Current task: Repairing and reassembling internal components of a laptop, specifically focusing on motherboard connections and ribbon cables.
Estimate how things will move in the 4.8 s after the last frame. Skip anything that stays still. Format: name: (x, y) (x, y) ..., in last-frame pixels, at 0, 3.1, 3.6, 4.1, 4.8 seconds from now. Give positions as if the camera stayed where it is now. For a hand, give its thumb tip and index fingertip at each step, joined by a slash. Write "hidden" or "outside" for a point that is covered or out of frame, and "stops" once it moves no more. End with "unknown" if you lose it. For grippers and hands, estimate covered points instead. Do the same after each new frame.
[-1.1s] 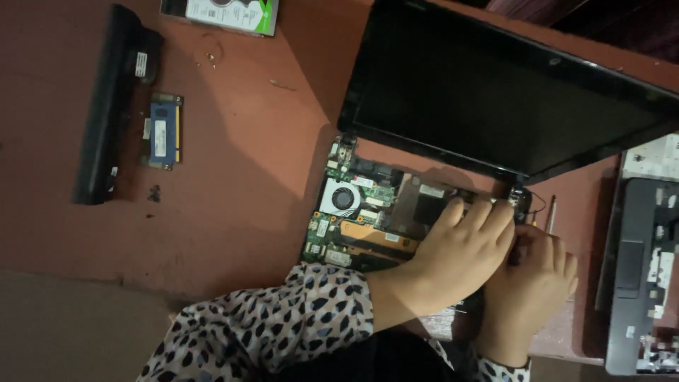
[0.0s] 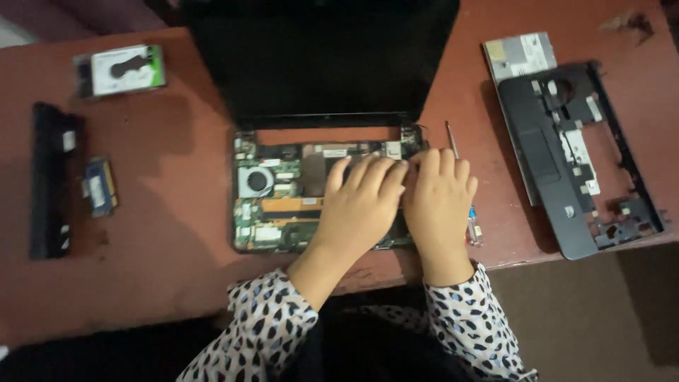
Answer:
right hand: (412, 172)/(421, 168) (595, 254)/(597, 241) (425, 196)/(431, 183) (429, 191)/(430, 177) (427, 183)/(433, 173)

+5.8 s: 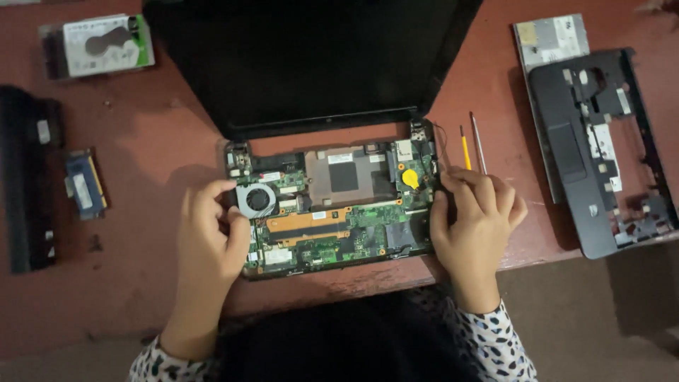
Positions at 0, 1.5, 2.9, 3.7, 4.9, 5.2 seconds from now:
left hand: (233, 213)/(232, 185) (234, 215)/(233, 183) (411, 217)/(413, 211) (412, 185)/(422, 196) (418, 181)/(420, 199) (418, 181)/(420, 199)
right hand: (439, 195)/(442, 183) (440, 190)/(438, 193) (486, 207)/(469, 210) (486, 209)/(469, 209) (470, 203)/(442, 204) (471, 207)/(446, 206)

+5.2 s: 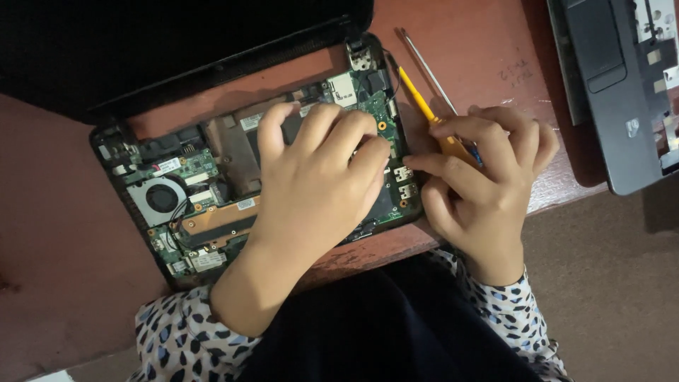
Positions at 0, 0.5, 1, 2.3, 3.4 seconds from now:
left hand: (363, 136)/(366, 164) (363, 134)/(367, 164) (359, 134)/(373, 162) (365, 147)/(371, 163) (356, 158)/(377, 150)
right hand: (443, 162)/(408, 165) (443, 161)/(412, 164) (424, 153)/(423, 150) (417, 154)/(424, 153) (417, 156)/(425, 155)

